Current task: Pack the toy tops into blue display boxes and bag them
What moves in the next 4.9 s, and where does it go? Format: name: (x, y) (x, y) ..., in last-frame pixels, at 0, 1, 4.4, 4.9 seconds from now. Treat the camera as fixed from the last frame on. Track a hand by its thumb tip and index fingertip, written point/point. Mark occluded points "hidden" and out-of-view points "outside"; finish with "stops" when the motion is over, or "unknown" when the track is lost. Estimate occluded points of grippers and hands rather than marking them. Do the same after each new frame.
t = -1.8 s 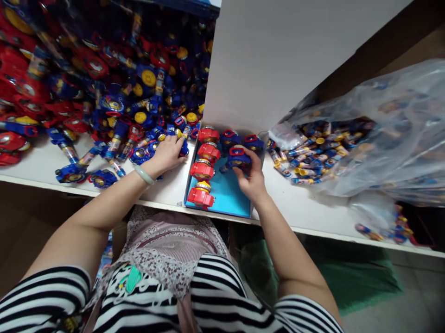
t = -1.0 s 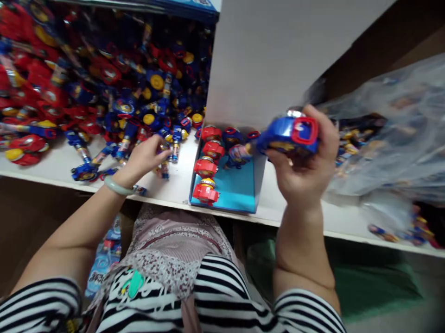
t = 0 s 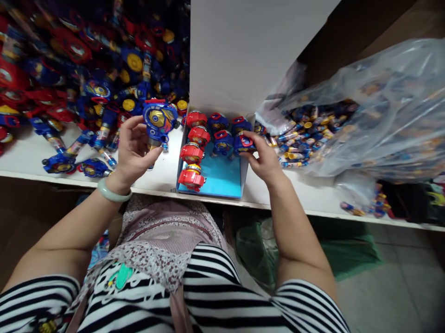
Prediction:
blue toy top: (159, 120) (179, 120) (218, 161) (218, 161)
red toy top: hidden hidden (245, 177) (251, 168)
left hand: (166, 153)/(145, 119) (180, 152)/(164, 119) unknown
right hand: (241, 153)/(241, 132) (238, 155)/(239, 132) (241, 185)/(255, 169) (244, 176)/(251, 159)

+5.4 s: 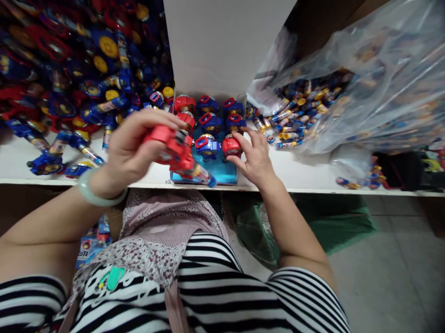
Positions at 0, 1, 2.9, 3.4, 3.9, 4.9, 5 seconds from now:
red toy top: (172, 150) (247, 167) (236, 169) stops
blue toy top with pink tip: (125, 148) (125, 148) hidden hidden hidden (264, 158) (264, 158)
blue toy top: (134, 117) (134, 117) (115, 119) (137, 144) (205, 170) (204, 172) (205, 167)
left hand: (180, 150)/(188, 137) (127, 136)/(122, 136) (114, 134)/(119, 144) (133, 170)/(128, 154) (200, 193)/(202, 183) (185, 173)/(189, 156) (183, 172)/(188, 153)
right hand: (227, 160)/(233, 135) (234, 181)/(257, 166) unknown

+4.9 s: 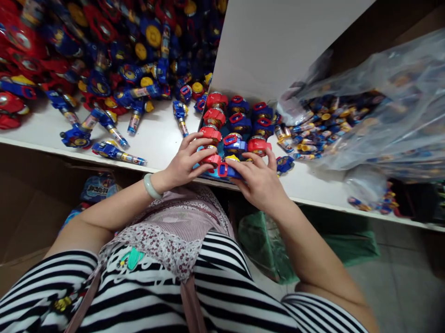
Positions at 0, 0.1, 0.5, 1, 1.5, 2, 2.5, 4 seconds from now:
blue display box: (235, 148) (235, 148) (235, 148) (238, 134) (243, 136) (234, 135) (240, 134) (251, 130)
left hand: (212, 165)/(218, 149) (210, 164)/(218, 147) (203, 175)/(218, 148) outside/(264, 15) (222, 106)/(227, 76) (206, 137)/(220, 111) (211, 137)/(227, 110) (205, 146)/(219, 118)
right hand: (231, 174)/(223, 158) (233, 173)/(227, 154) (236, 182)/(242, 149) outside/(341, 28) (292, 127)/(295, 101) (278, 151)/(274, 129) (281, 151)/(276, 129) (280, 159)/(292, 134)

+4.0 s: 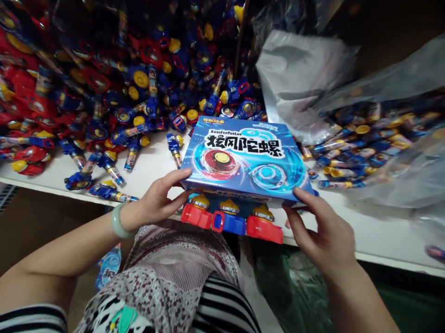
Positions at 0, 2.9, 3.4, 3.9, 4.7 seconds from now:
blue display box: (240, 171) (208, 185) stops
clear plastic bag: hidden (300, 81) (298, 81) (236, 12) (159, 118)
left hand: (186, 192)/(189, 169) (149, 233)/(155, 236) (113, 204)/(128, 194) (108, 65)/(123, 53) (86, 128)/(116, 149)
right hand: (286, 207)/(294, 183) (315, 121)/(309, 118) (328, 82)/(321, 86) outside/(211, 18) (226, 169)/(239, 149)

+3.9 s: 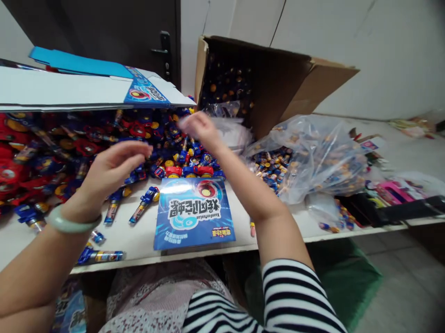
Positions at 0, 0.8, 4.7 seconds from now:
clear plastic bag: (198, 130) (166, 176) (196, 153)
left hand: (146, 156)/(149, 147) (112, 188)/(121, 201) (163, 187)/(161, 175)
right hand: (187, 122)/(187, 129) (207, 199)/(211, 187) (216, 184)/(215, 175)

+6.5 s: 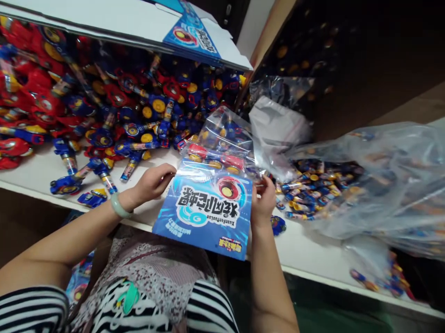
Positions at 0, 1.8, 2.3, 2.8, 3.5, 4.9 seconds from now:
blue display box: (207, 205) (207, 205) (207, 205) (207, 205) (203, 204) (164, 241)
clear plastic bag: (224, 143) (208, 187) (211, 201) (203, 226) (200, 226) (146, 270)
left hand: (172, 176)/(176, 176) (163, 219)/(169, 203) (164, 202)/(168, 201) (141, 251)/(148, 240) (133, 226)/(131, 227) (79, 247)/(102, 248)

